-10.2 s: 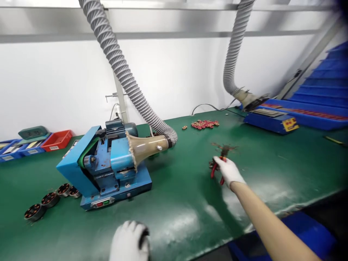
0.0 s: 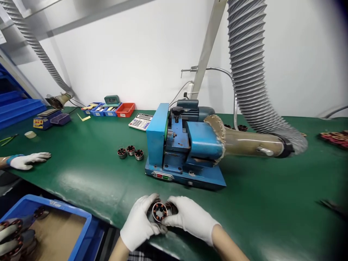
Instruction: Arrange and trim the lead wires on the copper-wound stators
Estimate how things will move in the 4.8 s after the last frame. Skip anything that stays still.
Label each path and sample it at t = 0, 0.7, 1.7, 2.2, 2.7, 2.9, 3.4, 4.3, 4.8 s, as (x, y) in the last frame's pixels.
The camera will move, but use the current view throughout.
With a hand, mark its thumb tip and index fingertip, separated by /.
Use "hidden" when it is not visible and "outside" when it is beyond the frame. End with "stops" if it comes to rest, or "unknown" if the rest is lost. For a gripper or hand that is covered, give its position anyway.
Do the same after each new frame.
copper-wound stator: (160, 212) (162, 211) (164, 213) (164, 213) (170, 215) (173, 216) (172, 211) (173, 210) (175, 209)
left hand: (160, 228)/(157, 196) (160, 221)/(160, 195) (168, 229)/(163, 200) (166, 228)/(163, 204) (200, 254)/(199, 208) (168, 225)/(174, 198) (168, 228)/(171, 196) (171, 224)/(175, 202) (170, 219)/(174, 220)
right hand: (164, 220)/(167, 211) (166, 215)/(163, 211) (207, 179)/(203, 176) (180, 214)/(177, 217) unknown

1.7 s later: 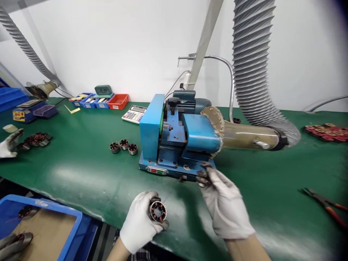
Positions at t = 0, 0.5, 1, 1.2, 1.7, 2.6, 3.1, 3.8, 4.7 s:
copper-wound stator: (158, 211) (158, 211) (164, 213) (167, 214) (166, 210) (167, 209) (170, 208) (165, 211) (180, 226)
left hand: (161, 224)/(156, 196) (160, 223)/(157, 199) (194, 252)/(194, 206) (161, 220)/(168, 193) (161, 224)/(165, 191) (164, 220)/(169, 198) (164, 215)/(168, 215) (164, 223)/(160, 199) (166, 236)/(176, 237)
right hand: (202, 175)/(198, 171) (174, 209)/(171, 212) unknown

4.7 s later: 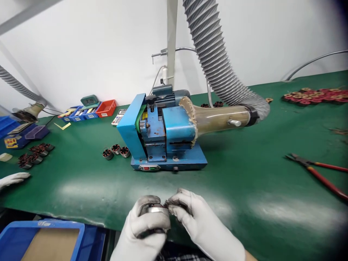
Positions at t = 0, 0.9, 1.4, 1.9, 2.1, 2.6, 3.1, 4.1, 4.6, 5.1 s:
copper-wound stator: (156, 215) (153, 221) (154, 215) (151, 212) (152, 209) (142, 207) (155, 209) (156, 212) (158, 212) (159, 211)
left hand: (159, 228)/(167, 227) (164, 230)/(160, 215) (158, 223)/(154, 202) (158, 229)/(162, 223) (149, 214)/(154, 199) (151, 217)/(145, 198) (156, 222)/(145, 191) (163, 223)/(156, 209) (166, 222)/(158, 202) (167, 221)/(157, 203)
right hand: (172, 205)/(166, 209) (168, 204)/(168, 215) (168, 205)/(164, 206) (164, 201)/(162, 208) (159, 198)/(158, 208) (187, 183)/(181, 186) (157, 220)/(151, 203) (159, 191)/(158, 186) (166, 207)/(167, 211) (169, 203)/(169, 209)

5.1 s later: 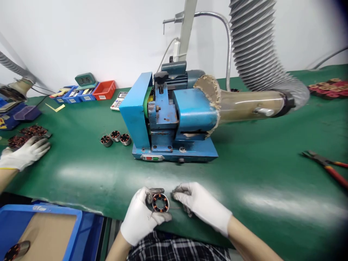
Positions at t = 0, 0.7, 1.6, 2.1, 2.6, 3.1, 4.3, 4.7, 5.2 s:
copper-wound stator: (160, 203) (157, 209) (160, 219) (162, 216) (157, 204) (153, 202) (149, 204) (150, 204) (152, 211)
left hand: (169, 214)/(158, 194) (167, 224)/(160, 195) (166, 228)/(159, 201) (163, 225)/(160, 201) (158, 212)/(154, 204) (154, 207)/(152, 189) (155, 212)/(152, 191) (155, 213)/(151, 193) (150, 224)/(156, 218)
right hand: (172, 195)/(171, 200) (165, 212)/(162, 207) (178, 203)/(175, 213) (176, 204)/(170, 206) (175, 201)/(170, 204) (168, 204)/(166, 205) (166, 204)/(155, 196) (170, 207)/(163, 208) (167, 205)/(170, 217)

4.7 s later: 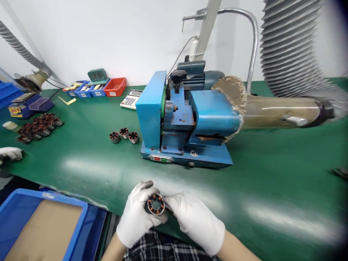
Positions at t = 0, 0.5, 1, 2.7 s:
copper-wound stator: (156, 204) (161, 213) (165, 222) (152, 200)
left hand: (160, 214)/(158, 193) (159, 226)/(167, 221) (160, 224)/(158, 205) (178, 247)/(171, 216)
right hand: (176, 210)/(169, 210) (177, 208)/(180, 221) (180, 213)/(189, 227) (171, 217)/(158, 203)

